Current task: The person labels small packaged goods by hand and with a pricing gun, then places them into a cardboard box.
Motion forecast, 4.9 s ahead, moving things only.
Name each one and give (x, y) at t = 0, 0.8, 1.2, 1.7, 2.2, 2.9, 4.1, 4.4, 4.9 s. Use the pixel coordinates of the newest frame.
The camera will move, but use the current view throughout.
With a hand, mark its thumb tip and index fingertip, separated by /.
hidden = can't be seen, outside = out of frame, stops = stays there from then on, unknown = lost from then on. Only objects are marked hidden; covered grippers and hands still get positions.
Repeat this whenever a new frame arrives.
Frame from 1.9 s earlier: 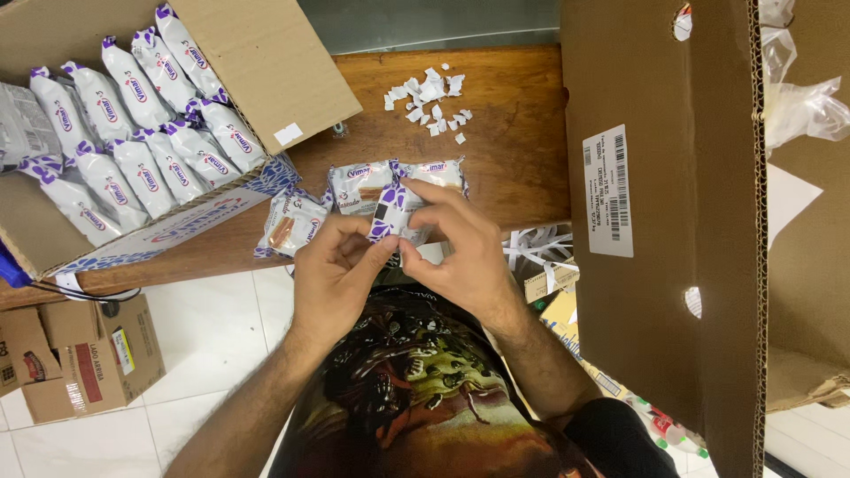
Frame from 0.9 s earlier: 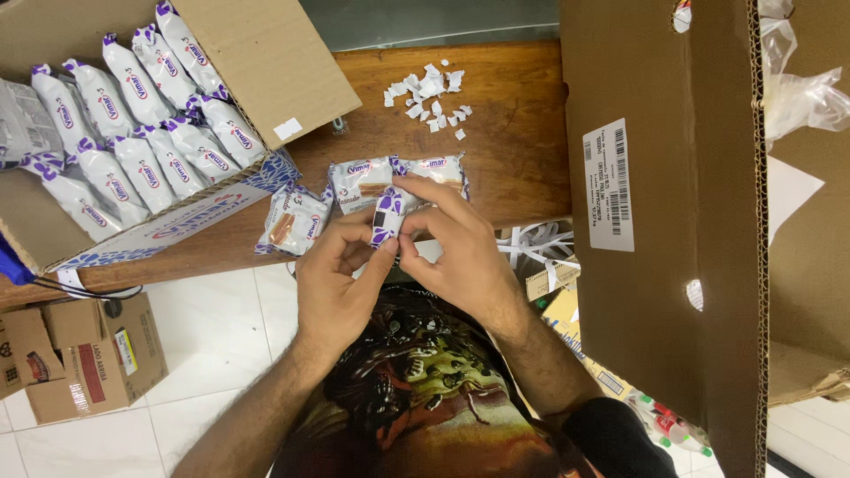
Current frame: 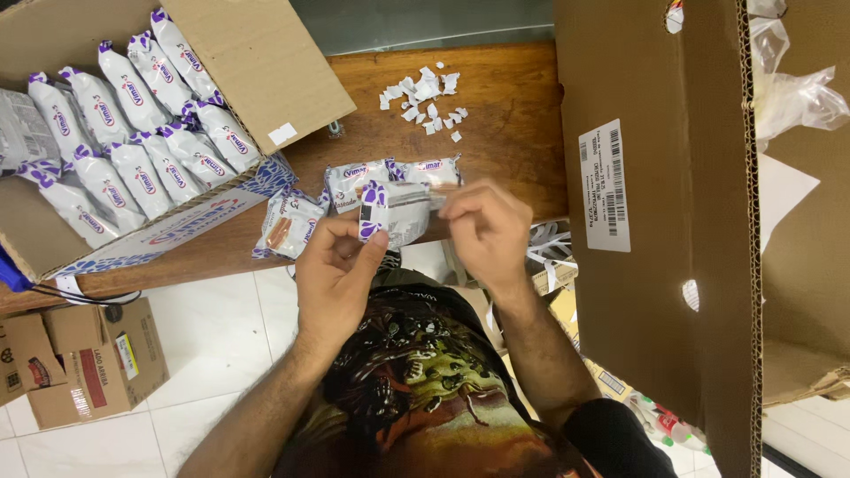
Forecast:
white and purple snack packet: (396, 212) (389, 192) (419, 203) (418, 202) (425, 212) (420, 206) (414, 210) (432, 198) (485, 164)
left hand: (380, 236)/(366, 239) (374, 214)/(360, 214) (417, 245)/(414, 251) (418, 245)/(419, 249) (422, 254)/(421, 256) (415, 254)/(413, 257) (400, 217)/(396, 213) (394, 250)/(397, 252) (406, 126)/(410, 113)
right hand: (461, 205)/(441, 206) (509, 120)/(504, 108) (509, 127)/(514, 113) (518, 124)/(512, 138) (487, 111)/(481, 109) (427, 206)/(407, 159) (422, 217)/(411, 169) (443, 196)/(436, 152) (499, 161)/(499, 129)

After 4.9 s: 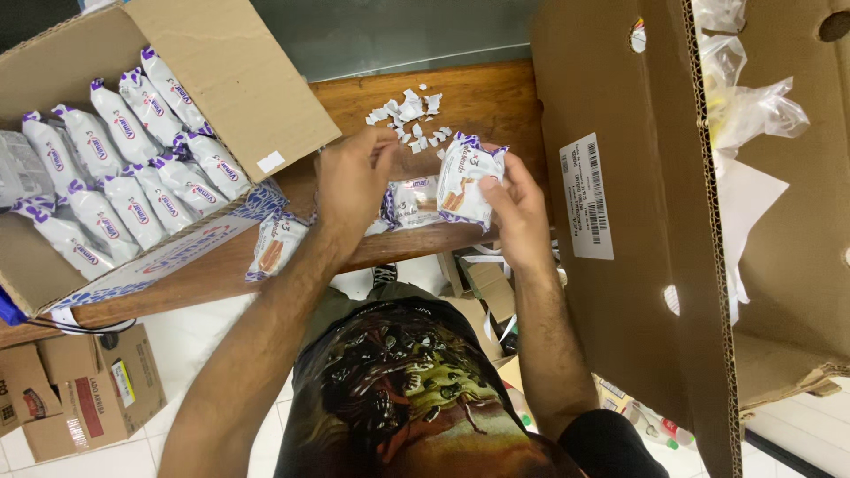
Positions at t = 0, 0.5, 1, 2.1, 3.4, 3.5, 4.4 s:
white and purple snack packet: (469, 182) (458, 178) (444, 189) stops
left hand: (391, 149)/(394, 137) (420, 177)/(430, 167) (426, 189)/(429, 187) (421, 215)/(415, 218) (425, 187)/(414, 195) stops
right hand: (481, 179)/(480, 148) (474, 176)/(471, 143) (453, 190)/(449, 152) (459, 191)/(450, 158) (453, 189)/(447, 152) stops

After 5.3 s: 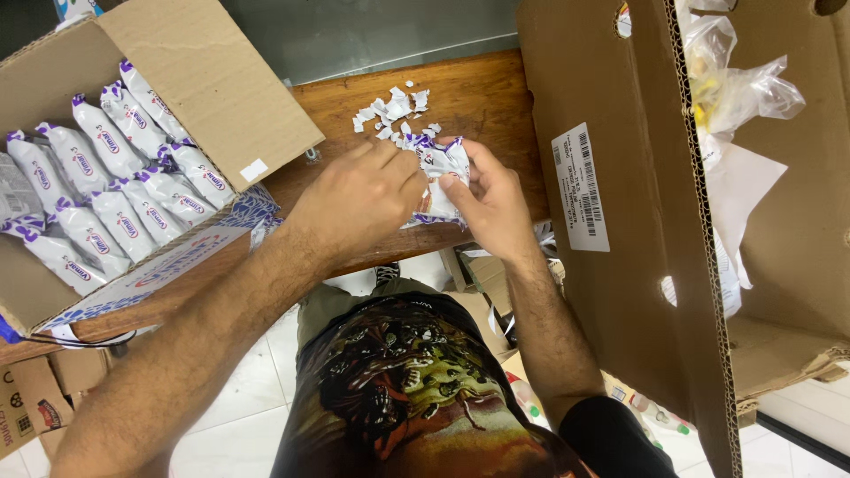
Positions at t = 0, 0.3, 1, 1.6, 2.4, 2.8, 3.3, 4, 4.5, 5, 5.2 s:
white and purple snack packet: (437, 181) (436, 183) (439, 176) (436, 166) (482, 140) (480, 139) (468, 146) (455, 151) stops
left hand: (421, 183)/(408, 186) (419, 182)/(407, 184) (413, 188)/(414, 170) (409, 200)/(408, 201) (394, 130)/(389, 104) (398, 129)/(401, 125) (434, 138)/(440, 134) (452, 159)/(451, 162) (451, 163)/(453, 167) (452, 157)/(456, 154) (453, 166)/(453, 165)
right hand: (445, 181)/(441, 145) (439, 185)/(435, 149) (443, 175)/(442, 139) (444, 171)/(451, 139) (497, 137)/(505, 112) (495, 136)/(503, 110) (491, 139)/(491, 120) (474, 152)/(472, 138) (474, 154)/(471, 143) (477, 149)/(475, 134) (473, 149)/(472, 136)

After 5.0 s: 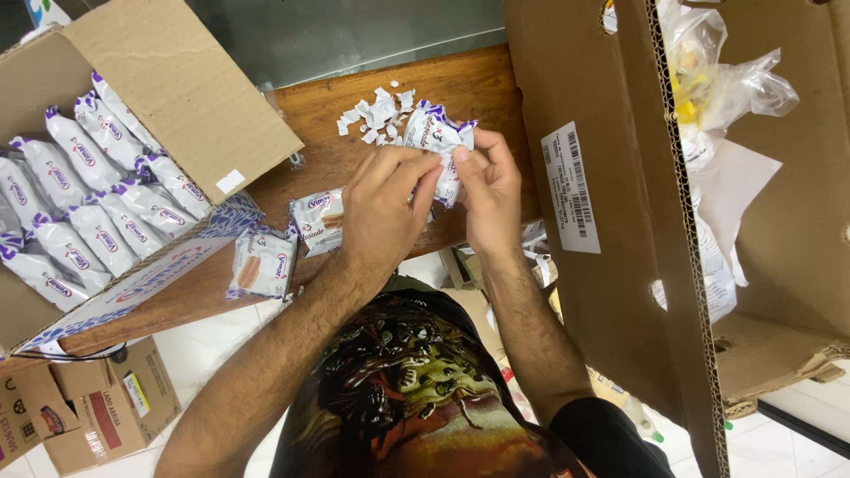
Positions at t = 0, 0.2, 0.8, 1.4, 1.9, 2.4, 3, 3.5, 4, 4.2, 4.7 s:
white and purple snack packet: (440, 151) (437, 152) (442, 151) (447, 145) (461, 151) (420, 204) (387, 200) stops
white and purple snack packet: (263, 263) (263, 263) (263, 263) (263, 263) (263, 263) (263, 263) (263, 263) (234, 278) (205, 285) (225, 273) (198, 312)
left hand: (436, 163)/(440, 160) (438, 171)/(438, 170) (437, 190)/(432, 193) (445, 204)/(452, 200) (382, 135)/(390, 117) (380, 128)/(367, 136) (356, 147)/(368, 133) (230, 282)/(222, 279) (203, 304)/(199, 292) (231, 288)/(221, 255) (218, 313)/(240, 269)
right hand: (463, 152)/(462, 136) (459, 152)/(459, 138) (470, 150)/(466, 137) (470, 140)/(464, 130) (487, 143)/(483, 132) (431, 181)/(429, 168) (388, 190)/(390, 161) (316, 278)/(308, 278) (271, 296)/(266, 260) (284, 285)/(277, 251) (249, 334)/(232, 316)

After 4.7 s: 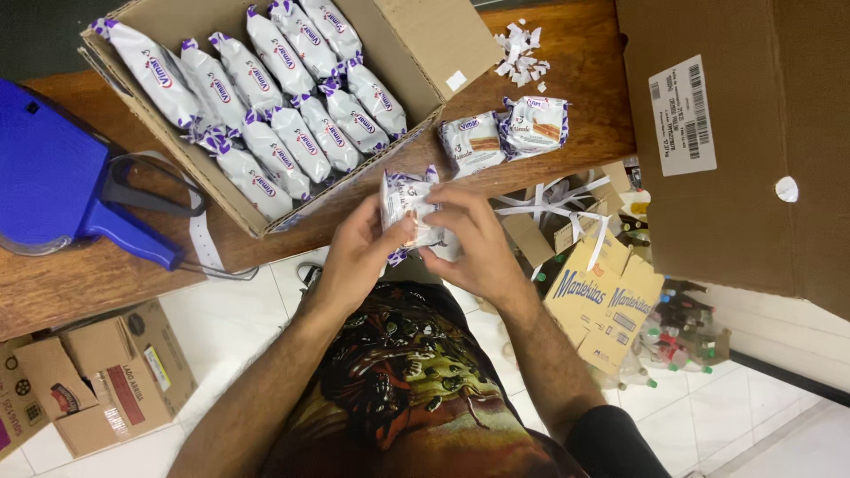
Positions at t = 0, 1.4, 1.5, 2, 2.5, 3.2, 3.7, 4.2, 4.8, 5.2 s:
white and purple snack packet: (412, 212) (475, 192) (464, 200) (420, 208) (423, 186) (430, 181) stops
small white price sticker: hidden hidden hidden (505, 145) (548, 109) (543, 58) hidden hidden hidden hidden
left hand: (411, 220)/(400, 191) (486, 213)/(456, 177) (481, 216)/(453, 177) (427, 224)/(405, 192) (425, 201)/(436, 201) (446, 215)/(433, 203) (409, 253)/(391, 244) outside outside outside
right hand: (423, 245)/(427, 222) (504, 188)/(501, 182) (494, 193)/(493, 188) (520, 147)/(515, 136) (553, 116)/(557, 107) (549, 62)/(554, 42) (536, 58)/(538, 39) (62, 356)/(33, 346) outside outside

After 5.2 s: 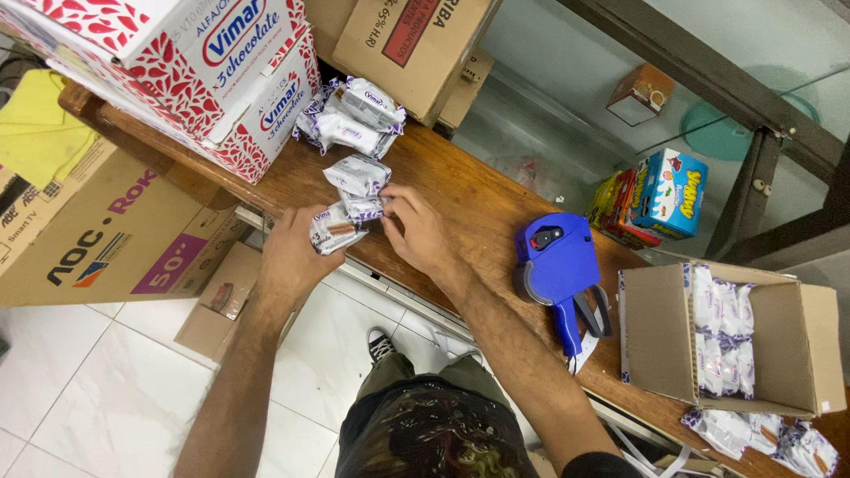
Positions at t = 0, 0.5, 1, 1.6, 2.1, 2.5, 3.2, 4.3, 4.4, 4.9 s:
white and purple snack packet: (337, 228) (383, 247) (473, 277) (676, 428) outside outside outside outside outside outside
white and purple snack packet: (361, 193) (459, 247) (534, 316) (679, 468) outside outside outside outside outside outside
left hand: (345, 251)/(324, 209) (376, 274)/(376, 218) (455, 303)/(457, 249) (602, 431)/(630, 395) outside outside outside outside outside outside
right hand: (381, 218)/(387, 216) (484, 236)/(491, 237) (535, 301)/(537, 295) (649, 443)/(619, 393) outside outside outside outside outside outside

